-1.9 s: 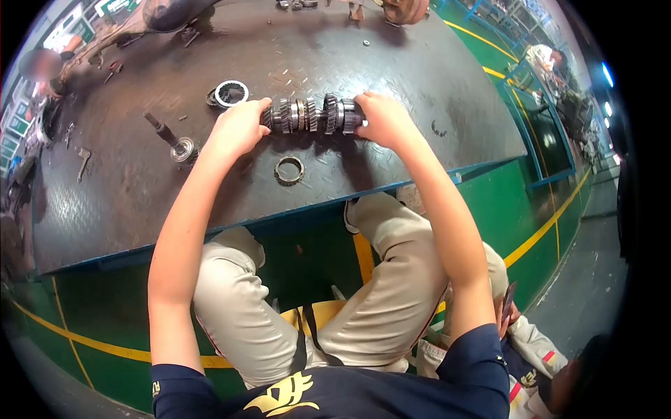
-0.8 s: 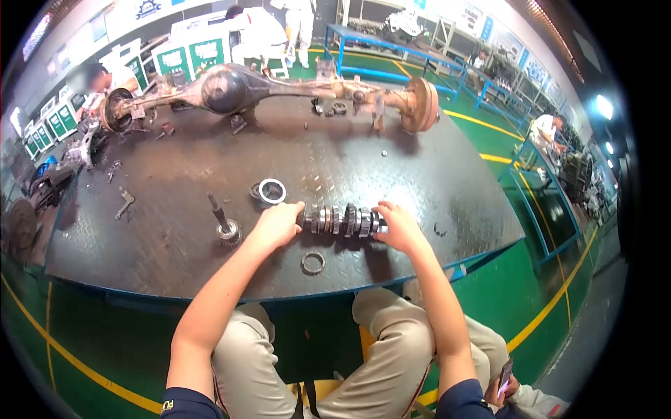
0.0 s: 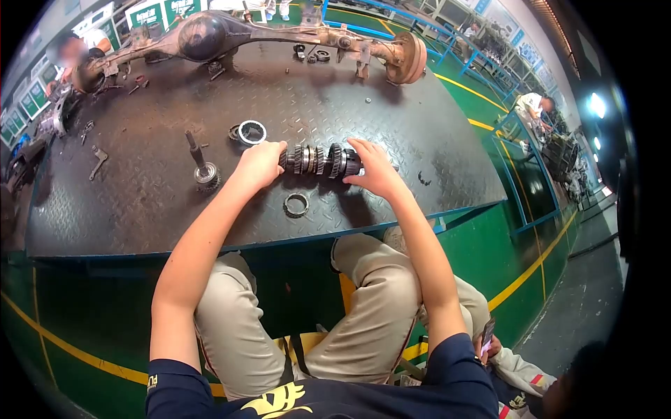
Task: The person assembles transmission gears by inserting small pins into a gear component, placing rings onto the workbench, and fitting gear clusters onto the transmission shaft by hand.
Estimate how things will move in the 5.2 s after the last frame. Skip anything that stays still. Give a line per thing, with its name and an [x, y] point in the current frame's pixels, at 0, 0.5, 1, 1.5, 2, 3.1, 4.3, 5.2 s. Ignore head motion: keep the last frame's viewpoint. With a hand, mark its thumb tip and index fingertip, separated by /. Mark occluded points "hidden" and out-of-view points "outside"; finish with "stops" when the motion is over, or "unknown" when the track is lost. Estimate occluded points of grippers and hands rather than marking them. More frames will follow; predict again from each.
transmission shaft with gear cluster: [322, 161] [320, 161] [320, 160] [318, 163] [314, 165] [318, 165] [317, 167] [319, 175]
left hand: [279, 173]/[282, 149] [280, 171]/[283, 147] [280, 170]/[283, 148] [279, 173]/[283, 147] [274, 170]/[282, 148] [273, 177]/[276, 151] [267, 180]/[270, 157] [269, 189]/[271, 168]
right hand: [349, 181]/[351, 138] [345, 180]/[344, 147] [346, 182]/[344, 149] [346, 183]/[348, 156] [345, 180]/[348, 174] [341, 184]/[342, 148] [349, 184]/[345, 156] [351, 197]/[346, 163]

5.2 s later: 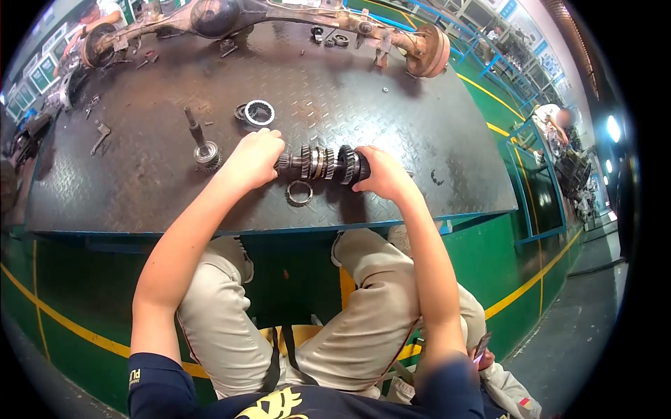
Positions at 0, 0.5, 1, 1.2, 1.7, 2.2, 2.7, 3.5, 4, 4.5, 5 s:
left hand: [272, 173]/[276, 152] [272, 175]/[276, 152] [273, 177]/[275, 155] [271, 177]/[274, 156] [283, 172]/[286, 145] [285, 168]/[289, 140] [285, 170]/[290, 141] [282, 174]/[290, 146] [280, 177]/[285, 153] stops

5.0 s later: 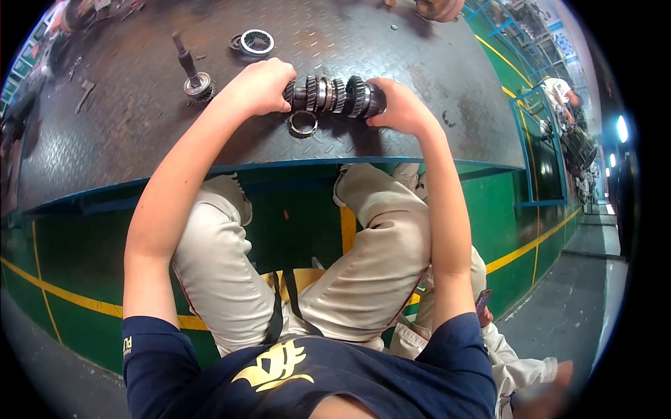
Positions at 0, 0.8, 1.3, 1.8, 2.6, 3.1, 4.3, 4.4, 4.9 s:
right hand: [373, 123]/[368, 84] [375, 119]/[368, 84] [372, 121]/[367, 87] [369, 119]/[364, 84] [382, 120]/[381, 80] [383, 119]/[382, 90] [378, 120]/[375, 83] [377, 120]/[374, 82] [361, 113]/[361, 83]

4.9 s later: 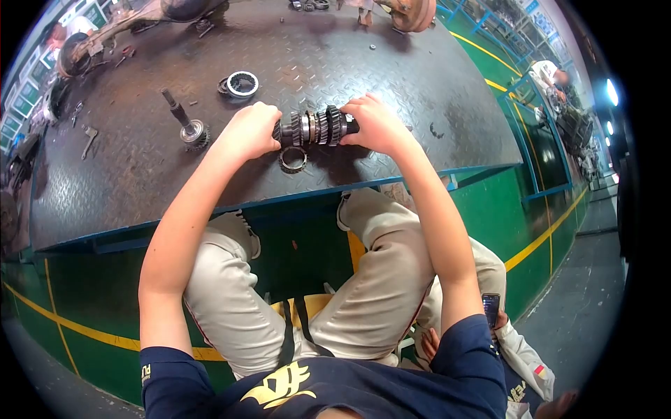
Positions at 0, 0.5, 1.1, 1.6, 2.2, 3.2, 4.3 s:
left hand: [273, 147]/[276, 119] [274, 147]/[275, 119] [274, 147]/[275, 120] [270, 147]/[272, 120] [268, 144]/[270, 120] [296, 144]/[298, 107] [294, 145]/[296, 110]
right hand: [346, 141]/[342, 112] [345, 143]/[338, 101] [340, 145]/[329, 106] [345, 148]/[332, 107] [346, 143]/[338, 104] [323, 141]/[316, 108] [319, 142]/[315, 110]

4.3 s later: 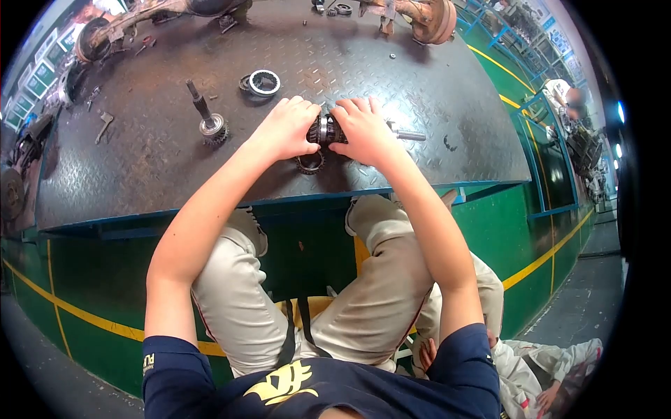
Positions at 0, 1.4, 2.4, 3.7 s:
left hand: [312, 147]/[317, 112] [312, 145]/[317, 111] [322, 133]/[329, 101] [333, 137]/[326, 107]
right hand: [337, 146]/[335, 114] [353, 144]/[358, 93] [381, 149]/[375, 110] [368, 112]/[365, 91]

